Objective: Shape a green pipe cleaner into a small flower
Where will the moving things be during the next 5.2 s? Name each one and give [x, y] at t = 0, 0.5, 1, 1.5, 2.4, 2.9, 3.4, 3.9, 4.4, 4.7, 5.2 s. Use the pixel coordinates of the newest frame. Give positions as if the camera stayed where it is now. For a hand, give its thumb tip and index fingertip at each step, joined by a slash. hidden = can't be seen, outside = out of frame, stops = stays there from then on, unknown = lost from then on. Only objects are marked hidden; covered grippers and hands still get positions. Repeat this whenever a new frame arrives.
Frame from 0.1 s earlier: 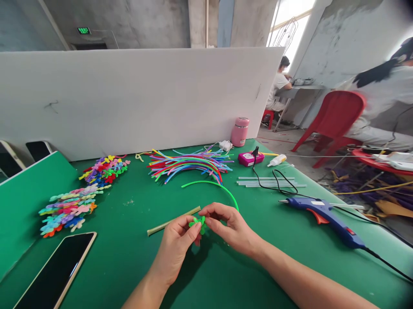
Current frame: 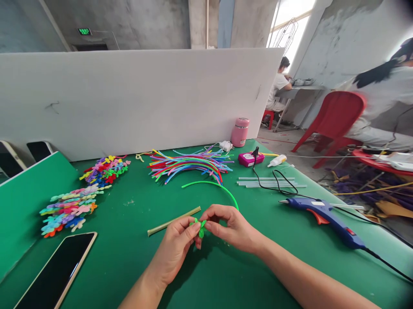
green pipe cleaner flower: [201, 227] [201, 228] [203, 232] [202, 227] [202, 229] [201, 231] [202, 233] [210, 236] [203, 229] stops
left hand: [202, 222]/[202, 231] [205, 223]/[203, 232] [207, 231]/[204, 238] [204, 224]/[204, 235] [206, 226]/[202, 240] [204, 227]/[199, 239] [209, 231]/[199, 247] [199, 239]/[207, 251] [207, 229]/[204, 244] [204, 227]/[204, 238] [207, 227]/[201, 241]
right hand: [205, 224]/[202, 227] [206, 224]/[204, 228] [204, 222]/[210, 232] [205, 221]/[205, 229] [209, 224]/[210, 234] [206, 227]/[210, 238] [205, 228]/[214, 237] [215, 233]/[217, 236] [207, 224]/[209, 231] [208, 228]/[208, 234] [210, 227]/[214, 236]

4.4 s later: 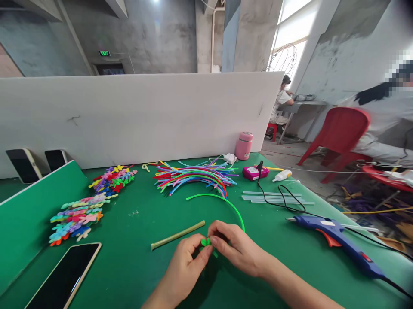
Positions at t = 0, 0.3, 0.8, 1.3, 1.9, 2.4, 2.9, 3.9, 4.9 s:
green pipe cleaner flower: [208, 245] [207, 248] [208, 246] [211, 246] [208, 242] [202, 235] [205, 238] [202, 232] [202, 233]
left hand: [213, 245]/[209, 261] [210, 243]/[210, 255] [213, 244]/[207, 258] [213, 248]/[213, 259] [213, 240]/[208, 257] [208, 236]/[204, 249] [211, 239]/[211, 248] [205, 234]/[206, 240] [209, 235]/[205, 245]
right hand: [213, 240]/[215, 248] [214, 245]/[214, 251] [216, 243]/[220, 254] [214, 242]/[221, 250] [210, 233]/[218, 247] [212, 243]/[211, 251] [209, 240]/[217, 249] [209, 233]/[213, 247] [208, 231]/[205, 231]

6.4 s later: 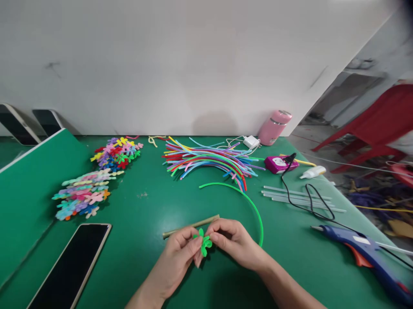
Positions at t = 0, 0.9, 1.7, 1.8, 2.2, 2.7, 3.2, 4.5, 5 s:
green pipe cleaner flower: [203, 242] [205, 249] [200, 237] [200, 236] [198, 231] [198, 232] [198, 232] [202, 240] [201, 233]
left hand: [204, 237]/[201, 248] [213, 254]/[206, 255] [202, 236]/[201, 245] [201, 235]/[201, 243] [201, 234]/[202, 245] [200, 232]/[201, 239] [200, 234]/[200, 241] [200, 234]/[198, 241] [203, 233]/[206, 234]
right hand: [209, 235]/[207, 242] [206, 241]/[211, 250] [207, 238]/[209, 247] [207, 236]/[209, 246] [204, 226]/[207, 241] [204, 232]/[209, 239] [205, 236]/[210, 245] [203, 240]/[203, 242] [203, 235]/[204, 243]

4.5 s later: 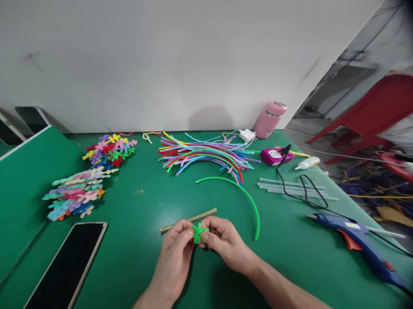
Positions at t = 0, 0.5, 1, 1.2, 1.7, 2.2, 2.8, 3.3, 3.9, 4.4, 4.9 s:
green pipe cleaner flower: [199, 233] [198, 226] [199, 228] [199, 226] [200, 230] [199, 228] [201, 230] [201, 230] [206, 237] [208, 236] [200, 229]
left hand: [196, 227]/[195, 234] [199, 226]/[203, 227] [198, 233]/[204, 229] [198, 229]/[204, 232] [199, 228]/[197, 243] [198, 225]/[196, 239] [201, 227]/[199, 238] [200, 227]/[202, 234] [204, 229]/[205, 241] [204, 229]/[206, 239] [198, 225]/[201, 230]
right hand: [200, 232]/[200, 235] [200, 228]/[202, 236] [204, 226]/[205, 230] [204, 225]/[208, 232] [203, 225]/[208, 233] [210, 212]/[206, 220] [205, 226]/[203, 225] [207, 218]/[205, 225] [204, 225]/[209, 234] [205, 220]/[208, 230] [205, 228]/[207, 232]

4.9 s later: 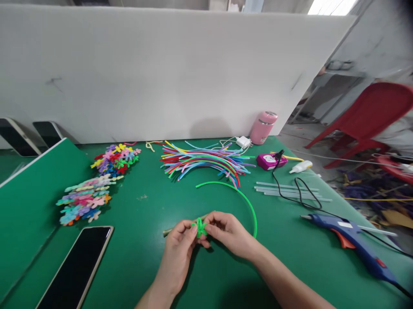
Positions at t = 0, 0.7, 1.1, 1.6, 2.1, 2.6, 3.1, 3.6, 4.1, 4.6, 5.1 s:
green pipe cleaner flower: [200, 228] [200, 233] [201, 237] [200, 230] [202, 234] [203, 238] [200, 233] [200, 228] [200, 233] [200, 235] [200, 228]
left hand: [199, 225]/[201, 229] [205, 231]/[204, 234] [206, 234]/[206, 239] [204, 228]/[206, 228] [205, 232]/[204, 237] [207, 236]/[205, 238] [206, 231]/[204, 236] [202, 225]/[206, 229] [192, 221]/[198, 234] [201, 230]/[197, 241] [198, 223]/[202, 235]
right hand: [204, 227]/[206, 231] [206, 229]/[208, 237] [204, 229]/[210, 240] [207, 222]/[210, 233] [205, 231]/[209, 240] [205, 236]/[209, 244] [204, 230]/[210, 236] [206, 215]/[207, 227] [205, 229]/[208, 235] [201, 228]/[206, 235] [203, 223]/[206, 233]

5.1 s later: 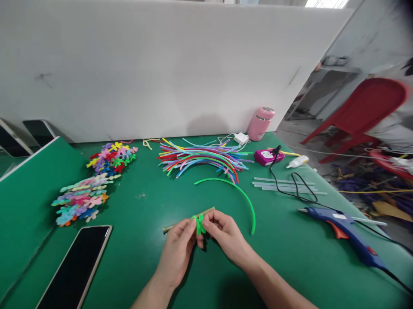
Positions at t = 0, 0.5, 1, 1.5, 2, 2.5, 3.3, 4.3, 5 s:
left hand: [198, 220]/[202, 231] [203, 226]/[203, 237] [201, 225]/[203, 238] [192, 217]/[200, 234] [199, 222]/[200, 234] [202, 225]/[197, 242] [199, 224]/[201, 236] [195, 222]/[201, 238] [197, 222]/[197, 233]
right hand: [202, 220]/[206, 229] [203, 219]/[209, 232] [200, 223]/[204, 228] [203, 220]/[202, 224] [202, 223]/[205, 234] [201, 233]/[208, 243] [206, 218]/[206, 229] [205, 221]/[208, 231] [202, 230]/[201, 228]

